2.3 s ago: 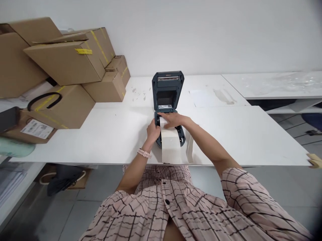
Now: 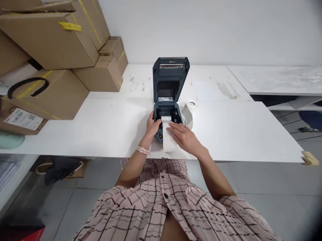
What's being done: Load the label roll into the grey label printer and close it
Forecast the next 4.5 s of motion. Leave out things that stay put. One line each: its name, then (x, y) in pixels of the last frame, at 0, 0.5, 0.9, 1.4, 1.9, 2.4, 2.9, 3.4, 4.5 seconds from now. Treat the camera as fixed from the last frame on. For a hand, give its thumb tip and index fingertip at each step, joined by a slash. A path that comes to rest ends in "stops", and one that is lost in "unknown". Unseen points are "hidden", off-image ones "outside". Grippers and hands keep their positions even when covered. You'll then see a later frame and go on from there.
grey label printer: (168, 103) (168, 103) (167, 103) (168, 104) (170, 115) (169, 120) (170, 120) (170, 119) (168, 106)
left hand: (160, 120)/(158, 109) (160, 120)/(156, 110) (162, 118)/(155, 110) (176, 150)/(179, 142) (146, 141)/(147, 132) (165, 127)/(156, 119) (162, 143)/(163, 151) unknown
right hand: (172, 134)/(166, 129) (174, 134)/(168, 132) (174, 137)/(167, 133) (194, 98)/(191, 88) (197, 94)/(183, 87) (179, 128)/(186, 114) (182, 129)/(180, 121) (179, 130)/(175, 122) (184, 64)/(182, 48)

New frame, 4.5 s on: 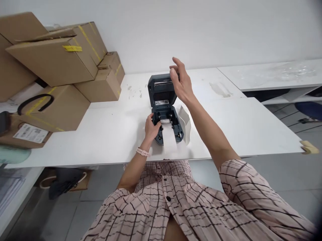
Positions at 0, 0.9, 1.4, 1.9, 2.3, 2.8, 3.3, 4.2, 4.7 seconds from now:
grey label printer: (164, 109) (165, 108) (165, 107) (165, 107) (165, 108) (165, 105) (164, 106) (164, 107) (167, 116)
large white label roll: (184, 113) (184, 113) (184, 113) (184, 113) (187, 103) (164, 117) stops
small white paper roll: (165, 122) (163, 123) (209, 121) (196, 121) stops
left hand: (161, 121)/(154, 113) (157, 122)/(149, 111) (157, 121)/(148, 112) (155, 122)/(148, 111) (155, 122)/(149, 111) (155, 122)/(149, 111) (155, 121)/(151, 112) (166, 134)/(155, 125) (166, 141)/(146, 131)
right hand: (173, 71)/(171, 57) (165, 124)/(158, 123) (208, 125)/(204, 119) (198, 115)/(196, 105) (185, 105)/(184, 97) (165, 126)/(159, 117) (167, 140)/(160, 130) (181, 75)/(177, 69) (179, 113)/(175, 106)

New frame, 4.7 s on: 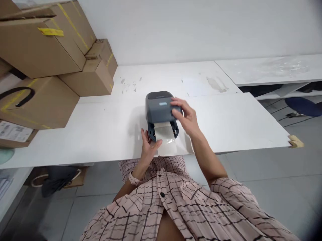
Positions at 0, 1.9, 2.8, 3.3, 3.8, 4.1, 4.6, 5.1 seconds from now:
grey label printer: (162, 112) (162, 120) (162, 119) (163, 117) (159, 102) (159, 98) (159, 100) (160, 103)
large white label roll: (163, 125) (163, 125) (163, 125) (163, 125) (163, 125) (159, 115) (169, 109) (181, 105)
left hand: (160, 139)/(141, 128) (160, 148)/(157, 157) (151, 137)/(145, 126) (149, 134)/(146, 121) (151, 119)/(147, 113) stops
right hand: (174, 110)/(170, 102) (162, 131)/(161, 124) (180, 128)/(182, 118) (184, 127)/(182, 115) (164, 68)/(171, 49) (154, 113)/(147, 99) (170, 116)/(160, 92) (182, 108)/(182, 93)

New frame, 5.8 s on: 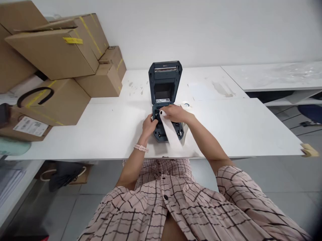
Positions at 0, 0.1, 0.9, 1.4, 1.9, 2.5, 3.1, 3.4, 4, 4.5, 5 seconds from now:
grey label printer: (165, 103) (166, 104) (165, 104) (165, 104) (165, 103) (165, 104) (168, 113) (166, 119) (168, 118) (167, 118) (168, 114)
small white paper roll: (164, 114) (163, 117) (166, 120) stops
left hand: (155, 121)/(155, 115) (156, 120)/(154, 115) (160, 118)/(156, 113) (160, 119)/(156, 113) (159, 119)/(156, 113) (162, 126)/(157, 119) (146, 134)/(146, 127) (157, 125)/(149, 117) (171, 147)/(167, 154) (173, 146)/(166, 156) (154, 123)/(151, 119)
right hand: (168, 116)/(162, 111) (165, 118)/(161, 115) (165, 134)/(159, 130) (161, 135)/(159, 131) (160, 137)/(158, 131) (171, 131)/(165, 126) (189, 88)/(175, 84) (174, 124)/(168, 117) (172, 131)/(168, 124) (166, 131)/(165, 128) (187, 109)/(186, 91)

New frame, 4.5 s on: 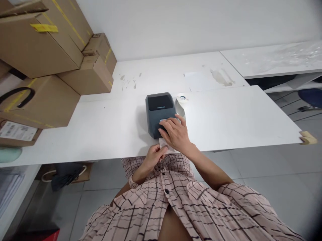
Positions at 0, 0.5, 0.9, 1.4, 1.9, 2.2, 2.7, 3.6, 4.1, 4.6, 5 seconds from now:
grey label printer: (161, 114) (162, 110) (159, 99) (160, 99) (160, 99) (160, 98) (159, 99) (158, 100) (157, 100) (160, 100) (159, 94)
large white label roll: (182, 100) (182, 100) (182, 100) (182, 100) (182, 100) (182, 100) (182, 100) (182, 100) (182, 100) (184, 92) (158, 108)
small white paper roll: (160, 117) (160, 117) (160, 117) (160, 115) (173, 118) (201, 113) (188, 111) (197, 104) (195, 107) stops
left hand: (168, 144)/(163, 154) (148, 121)/(145, 116) (156, 115)/(147, 107) (152, 117)/(142, 104) (151, 116)/(143, 105) (151, 116)/(145, 106) stops
right hand: (161, 129)/(160, 125) (181, 105)/(180, 84) (163, 73)/(167, 48) (161, 115)/(155, 115) (179, 122)/(166, 108) (199, 118)/(197, 104) (195, 114)/(194, 104) (198, 109)/(199, 102) (196, 104)/(196, 92) (183, 95)/(185, 81) (164, 115)/(149, 95)

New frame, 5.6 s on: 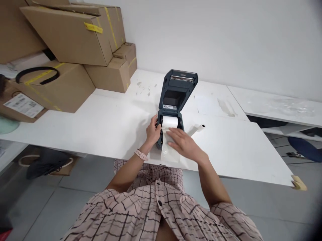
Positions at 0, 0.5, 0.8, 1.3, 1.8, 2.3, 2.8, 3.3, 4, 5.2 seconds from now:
grey label printer: (173, 111) (173, 110) (174, 111) (180, 121) (174, 125) (174, 125) (175, 126) (175, 126) (174, 127) (172, 107)
left hand: (160, 124)/(158, 114) (162, 126)/(159, 119) (167, 137)/(158, 126) (157, 137)/(151, 129) (164, 131)/(153, 122) (164, 135)/(155, 124) (177, 153)/(169, 162) (159, 150)/(157, 157) (157, 139)/(155, 129) (159, 125)/(158, 122)
right hand: (169, 141)/(164, 129) (166, 150)/(163, 137) (192, 114)/(190, 101) (205, 109)/(194, 98) (184, 141)/(180, 132) (185, 143)/(179, 135) (186, 142)/(178, 135) (170, 140)/(169, 134) (188, 144)/(192, 134) (167, 124)/(162, 107)

